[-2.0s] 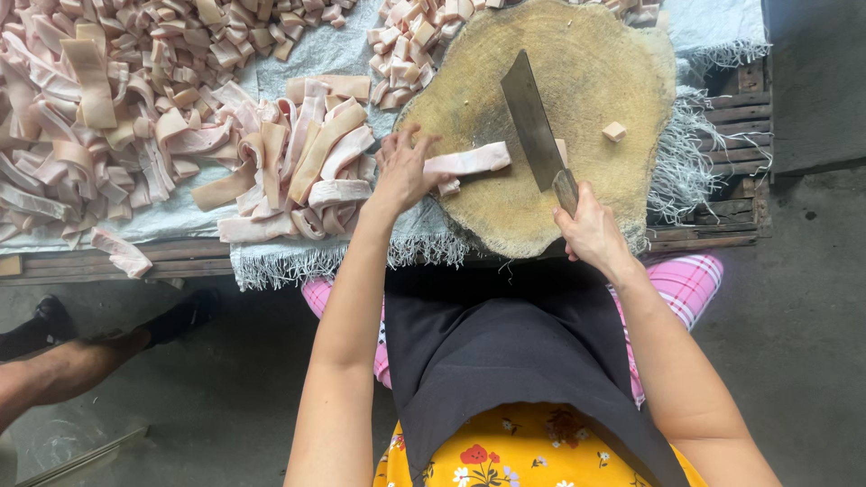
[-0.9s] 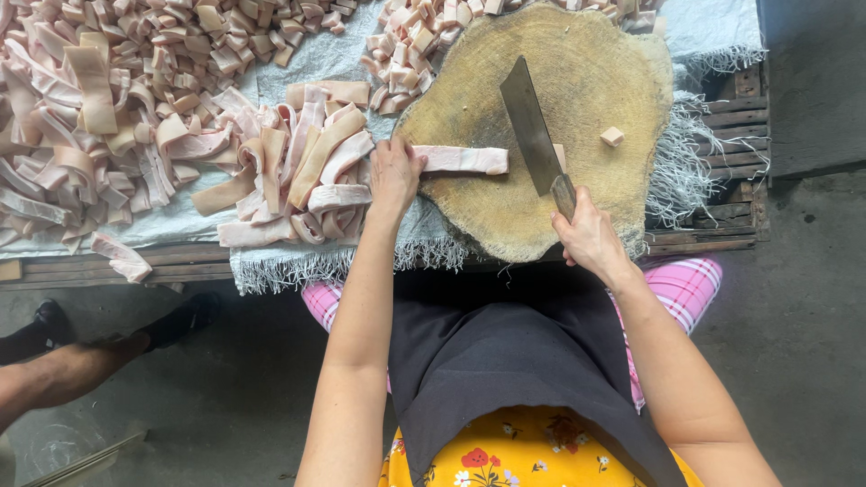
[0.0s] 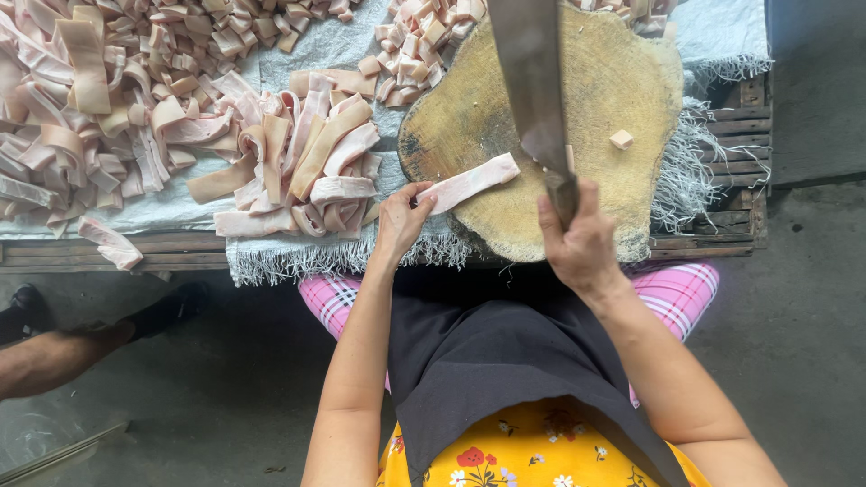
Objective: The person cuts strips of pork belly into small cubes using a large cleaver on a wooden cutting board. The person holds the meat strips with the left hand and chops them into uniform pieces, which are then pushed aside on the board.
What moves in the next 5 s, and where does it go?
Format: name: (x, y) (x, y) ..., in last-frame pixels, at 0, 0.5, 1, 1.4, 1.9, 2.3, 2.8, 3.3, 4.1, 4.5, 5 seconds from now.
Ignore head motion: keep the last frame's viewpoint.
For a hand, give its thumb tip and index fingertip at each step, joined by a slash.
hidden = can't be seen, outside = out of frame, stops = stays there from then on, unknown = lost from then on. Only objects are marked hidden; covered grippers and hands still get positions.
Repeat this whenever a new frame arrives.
large steel cleaver: (537, 95) (541, 88) (517, 134) (506, 96) (558, 89) (510, 124) (494, 155) (483, 160) (480, 153) (466, 156) (544, 149)
left hand: (433, 196)/(427, 184) (436, 197)/(432, 184) (424, 198)/(420, 184) (440, 194)/(438, 180) (449, 191)/(447, 178) (448, 192)/(446, 177) (453, 186)/(445, 179) (458, 183)/(454, 177) (469, 187)/(462, 177) (351, 194)/(347, 183) (333, 195)/(314, 183)
right hand: (545, 201)/(557, 190) (557, 182)/(565, 180) (543, 205)/(555, 208) (531, 199)/(544, 185) (553, 189)/(564, 185) (538, 209)/(549, 200) (525, 224)/(541, 223) (507, 227)/(526, 220) (519, 225)/(532, 226) (509, 243)/(522, 238) (566, 225)/(581, 226)

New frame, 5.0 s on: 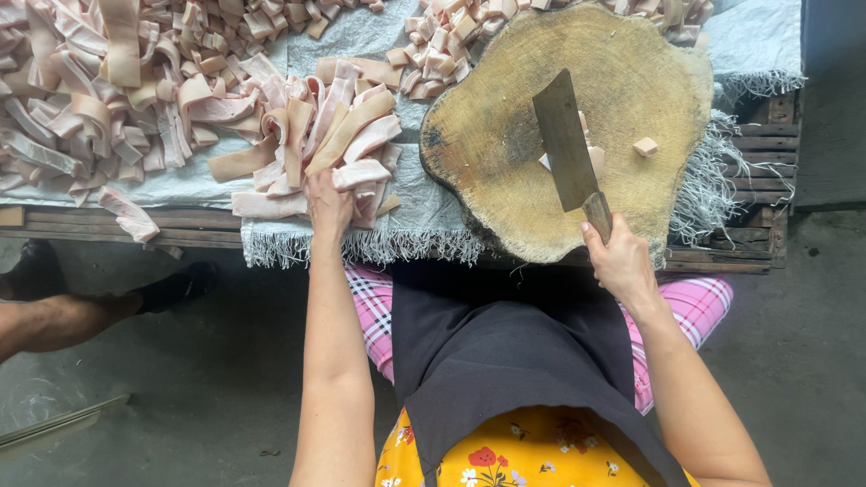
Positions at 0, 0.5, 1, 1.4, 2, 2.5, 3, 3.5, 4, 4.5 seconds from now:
large steel cleaver: (570, 150) (570, 148) (569, 149) (573, 147) (575, 145) (600, 95) (590, 89) (551, 146) (639, 75) (593, 73)
flat white pork strip: hidden (503, 155) (510, 166) (482, 185) (487, 178) (517, 179) (512, 186) (499, 181) (516, 156) (516, 155)
short pink fatty pork strip: (360, 173) (511, 144) (517, 157) (469, 131) (441, 132) stops
small heap of pork cubes: (589, 149) (643, 136) stops
left hand: (351, 184)/(333, 171) (491, 155)/(478, 139) (495, 188)/(484, 157) (467, 150)/(451, 123) (473, 204)/(463, 199) (490, 183)/(484, 175) (491, 186)/(490, 179) (477, 180)/(474, 171) (494, 158)/(491, 149) (497, 154)/(494, 149)
right hand: (586, 227)/(600, 230) (583, 220)/(601, 221) (580, 220)/(600, 218) (584, 222)/(602, 223) (584, 222)/(602, 223) (599, 201)/(615, 197) (602, 196)/(614, 197) (575, 221)/(594, 214) (615, 173)/(631, 173) (595, 184)/(608, 184)

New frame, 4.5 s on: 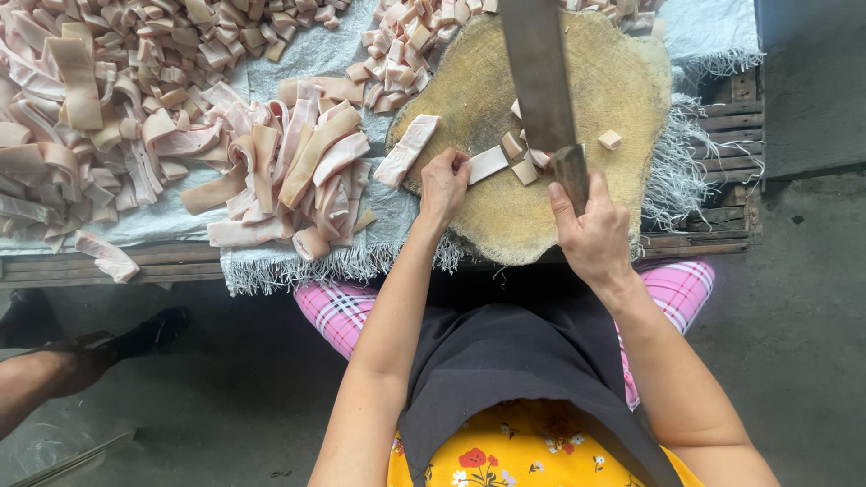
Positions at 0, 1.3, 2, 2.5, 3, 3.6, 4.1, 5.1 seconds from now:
large steel cleaver: (543, 84) (527, 141) (514, 155) (441, 165) (528, 97) (492, 112) (476, 152) (517, 111)
short pink fatty pork strip: (407, 150) (410, 150) (433, 195) (426, 192) (447, 184) (454, 177) (453, 179) hidden
small heap of pork cubes: (533, 149) (559, 158) (512, 163) stops
left hand: (466, 166)/(462, 161) (402, 166)/(377, 155) (416, 209)/(411, 204) (406, 194)/(401, 189) (431, 186)/(427, 175) (444, 175)/(436, 169) (447, 172)/(439, 169) (414, 183)/(409, 165)
right hand: (556, 192)/(571, 189) (542, 228)/(555, 232) (533, 229)/(547, 224) (475, 231)/(496, 220) (543, 195)/(558, 195) (523, 207)/(537, 201) (512, 221)/(526, 213) (528, 208)/(535, 209)

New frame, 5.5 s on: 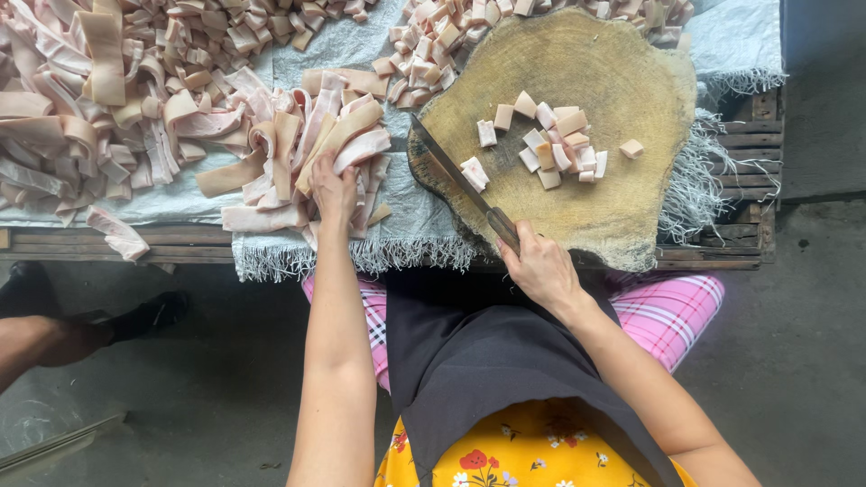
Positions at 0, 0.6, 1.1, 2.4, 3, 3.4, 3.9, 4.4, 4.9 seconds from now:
large steel cleaver: (460, 180) (593, 143) (595, 143) (577, 87) (659, 141) (668, 139) (546, 115) (486, 142) (497, 120)
thick pink pork strip: (361, 147) (369, 131) (469, 161) hidden (536, 54) (484, 142) (467, 170) (455, 175) (482, 168)
small heap of pork cubes: (558, 139) (542, 132) (567, 138) stops
left hand: (350, 169)/(330, 148) (360, 138)/(357, 141) (408, 194)/(416, 159) (434, 151)/(433, 142) (524, 80)/(504, 58) (467, 166)/(482, 160) (447, 177)/(443, 150) (438, 176)/(433, 169) (457, 173)/(451, 169)
right hand: (501, 239)/(518, 229) (608, 207)/(598, 215) (593, 218)/(594, 223) (586, 212)/(599, 210) (633, 222)/(650, 226) (636, 223)/(652, 224) (567, 221)/(577, 219) (517, 218)/(533, 209) (520, 210)/(538, 198)

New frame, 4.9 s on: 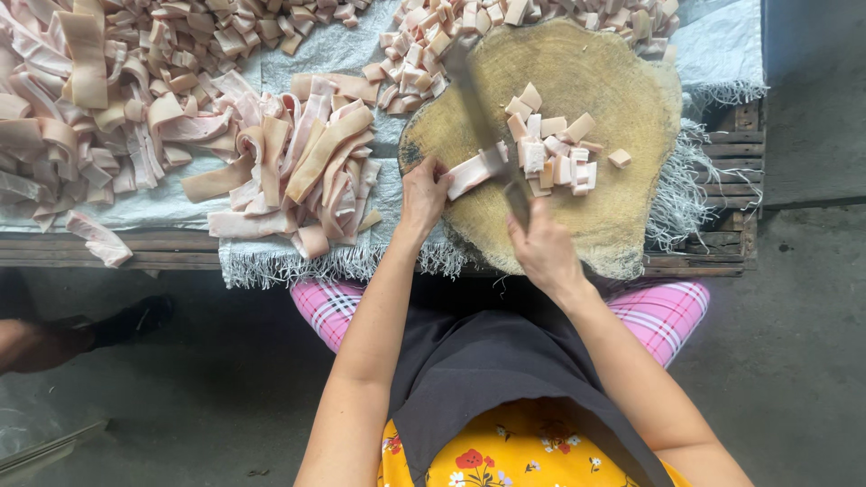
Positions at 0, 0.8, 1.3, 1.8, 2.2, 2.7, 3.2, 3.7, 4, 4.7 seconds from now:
large steel cleaver: (487, 124) (480, 139) (455, 157) (448, 150) (551, 144) (553, 143) (554, 141) (539, 123) (527, 85) (485, 132)
long tan-skinned pork strip: (323, 152) (323, 152) (323, 152) (323, 152) (323, 152) (331, 141) (473, 137) (464, 169) (460, 170) (452, 169)
small heap of pork cubes: (552, 145) (552, 145) (552, 145) (552, 145) (575, 140) stops
left hand: (449, 177)/(442, 173) (446, 171)/(446, 169) (447, 171)/(444, 165) (311, 181)/(306, 173) (313, 183)/(302, 157) (307, 129)/(328, 146) (409, 127)/(424, 144) (429, 187)/(415, 192) (423, 182)/(411, 182) (425, 180)/(414, 181)
right hand: (512, 214)/(529, 201) (512, 219)/(528, 212) (491, 229)/(508, 223) (496, 238)/(509, 226) (568, 222)/(584, 225) (568, 226)/(587, 217) (568, 226)/(583, 213) (557, 203)/(572, 193) (533, 190)/(550, 182) (508, 190)/(528, 183)

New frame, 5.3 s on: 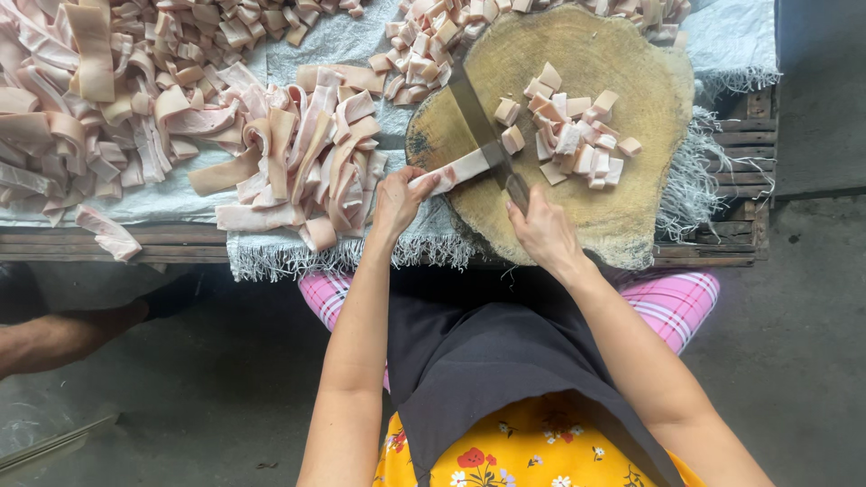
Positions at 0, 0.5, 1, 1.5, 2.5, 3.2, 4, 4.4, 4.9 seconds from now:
large steel cleaver: (484, 133) (502, 88) (553, 83) (518, 90) (481, 147) (548, 86) (521, 95) (553, 164) (547, 160)
long tan-skinned pork strip: (453, 172) (462, 172) (467, 173) (462, 174) (471, 180) (473, 173) (490, 122) (498, 94) (491, 154)
left hand: (437, 178)/(427, 180) (449, 177)/(438, 179) (463, 171)/(448, 177) (448, 178)/(440, 174) (463, 172)/(455, 170) (462, 174)/(455, 172) (421, 170)/(422, 155) (481, 132)/(471, 100) (475, 154)/(477, 154)
right hand: (510, 198)/(526, 196) (516, 196)/(531, 190) (543, 197)/(555, 194) (542, 186)/(556, 179) (510, 214)/(528, 209) (545, 191)/(561, 181) (547, 210)/(550, 204) (549, 245)/(563, 244) (551, 240)/(566, 235)

